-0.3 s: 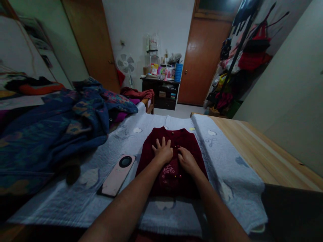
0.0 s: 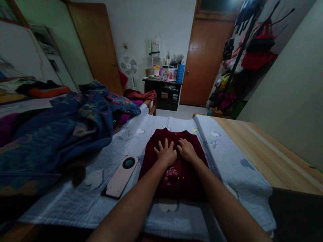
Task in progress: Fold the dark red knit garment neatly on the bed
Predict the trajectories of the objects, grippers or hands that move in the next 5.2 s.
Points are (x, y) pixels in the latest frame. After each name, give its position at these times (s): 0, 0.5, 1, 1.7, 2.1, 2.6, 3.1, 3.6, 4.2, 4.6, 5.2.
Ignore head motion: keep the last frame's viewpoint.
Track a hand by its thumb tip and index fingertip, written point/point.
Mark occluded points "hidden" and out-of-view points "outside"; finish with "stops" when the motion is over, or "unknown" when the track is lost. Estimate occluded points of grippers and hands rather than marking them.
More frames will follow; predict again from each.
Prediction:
right hand: (178, 146)/(178, 140) (174, 141)/(178, 136) (178, 137)/(178, 138) (189, 152)/(195, 144) (189, 154)/(194, 148) stops

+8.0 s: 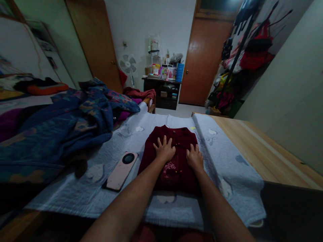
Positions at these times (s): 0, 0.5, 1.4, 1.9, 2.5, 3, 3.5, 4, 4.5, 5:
dark red knit garment: (172, 157) (172, 157) (173, 159) (173, 158) (171, 158) (193, 142) (233, 123) (236, 117) (229, 123) (232, 122)
left hand: (174, 148)/(171, 139) (174, 148)/(171, 140) (157, 149)/(147, 138) (154, 142)/(159, 144) (152, 141)/(159, 141) (171, 122)/(177, 123) (213, 107)/(220, 109) (221, 107)/(226, 108) (219, 120)/(219, 121) (223, 129)/(218, 122)
right hand: (188, 151)/(191, 145) (189, 150)/(191, 144) (192, 151)/(196, 146) (195, 151)/(191, 150) (192, 150)/(188, 147) (215, 135)/(210, 132) (251, 121)/(248, 119) (248, 113)/(249, 110) (239, 122)/(244, 120) (226, 125)/(228, 122)

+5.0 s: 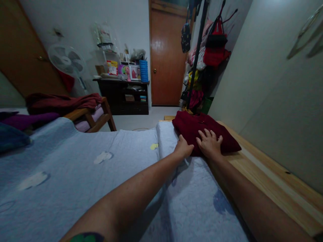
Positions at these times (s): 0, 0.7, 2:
left hand: (194, 146)/(186, 134) (194, 173)/(189, 159) (185, 167)/(188, 161)
right hand: (198, 137)/(199, 131) (191, 142)/(193, 135) (189, 156)/(184, 144)

